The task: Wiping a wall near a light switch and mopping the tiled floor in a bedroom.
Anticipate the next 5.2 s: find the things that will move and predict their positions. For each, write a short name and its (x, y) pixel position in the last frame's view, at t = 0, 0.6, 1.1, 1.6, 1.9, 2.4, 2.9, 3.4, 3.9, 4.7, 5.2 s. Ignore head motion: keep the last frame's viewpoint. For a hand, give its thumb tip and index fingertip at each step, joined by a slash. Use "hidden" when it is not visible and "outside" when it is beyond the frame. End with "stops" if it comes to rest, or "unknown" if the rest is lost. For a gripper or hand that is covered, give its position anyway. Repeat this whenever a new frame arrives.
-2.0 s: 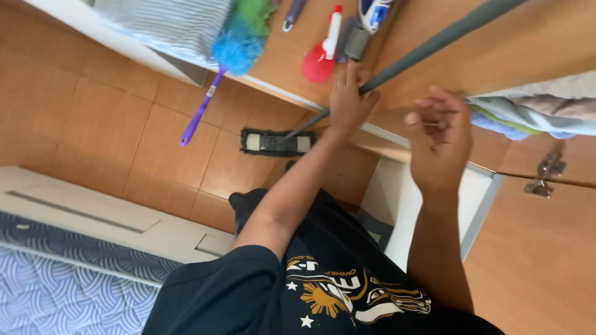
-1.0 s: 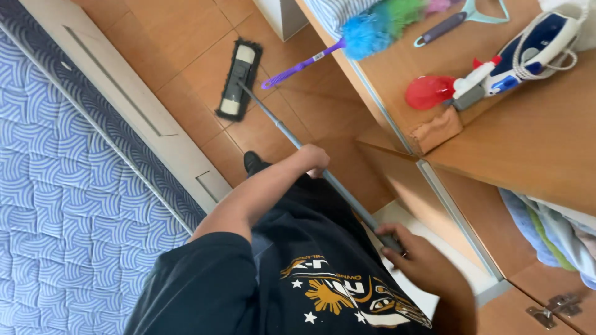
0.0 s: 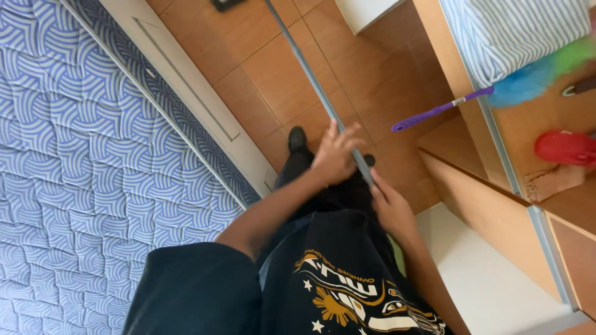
flat mop with grey handle: (305, 67) (320, 65) (353, 109) (270, 18) outside outside outside outside outside outside outside
left hand: (356, 167)/(364, 141) (358, 148)/(362, 129) (393, 194)/(400, 179) (313, 124)/(327, 88) (315, 114)/(323, 72) (260, 4)/outside outside outside outside outside (236, 15)/outside
right hand: (373, 190)/(372, 171) (379, 174)/(377, 158) (416, 221)/(413, 202) (330, 130)/(336, 111) (326, 117)/(333, 95) outside outside outside outside outside (228, 20)/outside

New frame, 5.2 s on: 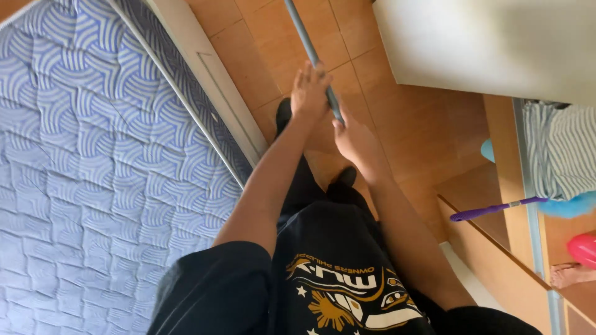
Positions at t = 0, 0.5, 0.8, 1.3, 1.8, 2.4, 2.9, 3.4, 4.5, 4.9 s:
flat mop with grey handle: (299, 25) (340, 145) (265, 66) (274, 66) (364, 213) (290, 120) (346, 165) (422, 288) (305, 153) (361, 234)
left hand: (327, 99)/(330, 75) (390, 220)/(397, 203) (310, 133)/(306, 105) (311, 147)/(301, 110) (425, 292)/(434, 288) (313, 165)/(314, 149) (383, 227)/(389, 210) outside (314, 184)/(322, 160) (403, 300)/(404, 272)
right hand: (334, 122)/(342, 97) (415, 258)/(415, 233) (313, 149)/(311, 136) (319, 135)/(322, 117) (451, 334)/(451, 303) (327, 203)/(328, 185) (405, 266)/(408, 247) outside (339, 230)/(344, 210) outside/(427, 314)

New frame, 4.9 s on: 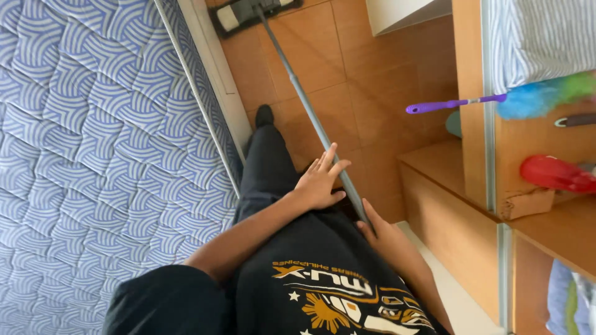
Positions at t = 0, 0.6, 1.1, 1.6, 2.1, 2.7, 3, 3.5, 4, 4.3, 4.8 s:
flat mop with grey handle: (303, 97) outside outside (293, 40) outside (330, 45) (347, 36) outside (387, 149) (400, 136) (393, 132)
left hand: (342, 194)/(347, 160) outside outside (315, 164)/(334, 126) (276, 30)/outside (326, 158)/(361, 143) (344, 142)/(373, 134) (321, 54)/(346, 35) (380, 264)/(414, 274) (401, 226)/(409, 219) (398, 222)/(402, 214)
right hand: (360, 224)/(364, 197) outside outside (350, 176)/(355, 162) (272, 6)/(284, 7) (360, 184)/(365, 170) (375, 169)/(381, 149) (351, 56)/(359, 46) (417, 328)/(417, 313) (425, 272)/(425, 257) (421, 268)/(422, 252)

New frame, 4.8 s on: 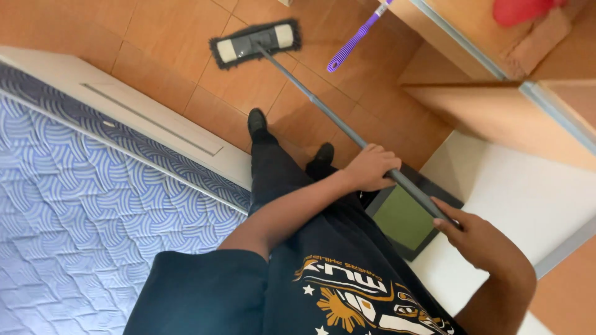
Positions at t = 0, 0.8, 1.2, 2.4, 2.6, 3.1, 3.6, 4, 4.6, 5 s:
flat mop with grey handle: (328, 112) (303, 115) (337, 143) (340, 148) (352, 185) (352, 224) (358, 168) (308, 126) (260, 131) (220, 116)
left hand: (394, 180)/(392, 171) (364, 164)/(350, 157) (393, 180)/(387, 168) (377, 149)/(357, 148) (383, 166)/(363, 170) (375, 208)/(359, 207) (396, 210)/(394, 202) (353, 152)/(339, 142) (301, 158)/(299, 145) (282, 143)/(271, 129)
right hand: (430, 217)/(430, 197) (398, 220)/(387, 207) (440, 249)/(439, 221) (446, 263)/(454, 246) (461, 312)/(450, 306) outside (485, 311)/(483, 281) (406, 229)/(400, 207) (354, 218)/(346, 193) (322, 203)/(313, 182)

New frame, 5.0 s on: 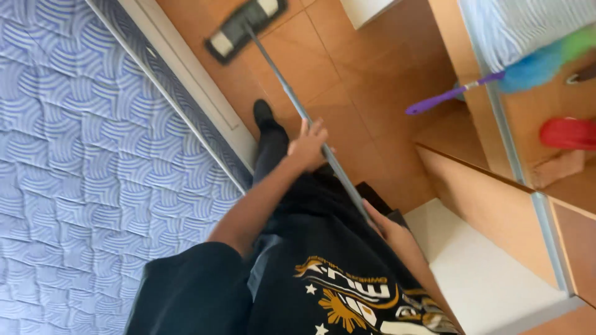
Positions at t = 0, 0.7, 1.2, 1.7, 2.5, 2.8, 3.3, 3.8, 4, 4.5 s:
flat mop with grey handle: (295, 102) outside outside outside outside outside outside outside outside outside
red spray bottle with white trigger: (571, 133) (571, 133) (571, 133) (571, 133) (571, 133) (571, 133) (571, 133) (539, 56) outside outside
left hand: (332, 151)/(326, 134) (294, 52)/(295, 22) outside outside outside outside outside outside outside outside
right hand: (369, 224)/(366, 201) (323, 79)/(325, 65) outside outside outside (557, 102)/(548, 99) outside/(594, 148) (558, 60)/(587, 62) outside outside

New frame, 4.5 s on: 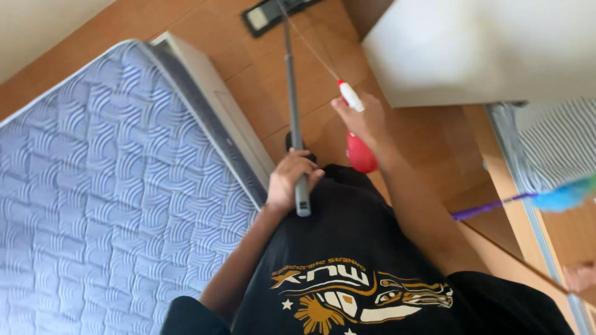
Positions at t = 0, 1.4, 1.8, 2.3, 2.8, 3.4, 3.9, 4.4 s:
flat mop with grey handle: (292, 84) (245, 91) (313, 88) (390, 128) (354, 129) (324, 110) (236, 64) (216, 55)
red spray bottle with white trigger: (359, 140) (320, 112) (405, 145) outside (575, 238) stops
left hand: (318, 169)/(310, 170) (278, 191)/(263, 194) (340, 179)/(328, 175) (388, 195)/(378, 190) (359, 198)/(350, 195) (358, 180)/(361, 169) (283, 136)/(282, 108) (264, 120)/(260, 96)
right hand: (336, 101)/(344, 97) (287, 65)/(301, 82) (427, 128)/(434, 113) outside (579, 250)/(571, 259) (369, 206)/(367, 180) (276, 148)/(275, 143) (261, 130)/(255, 121)

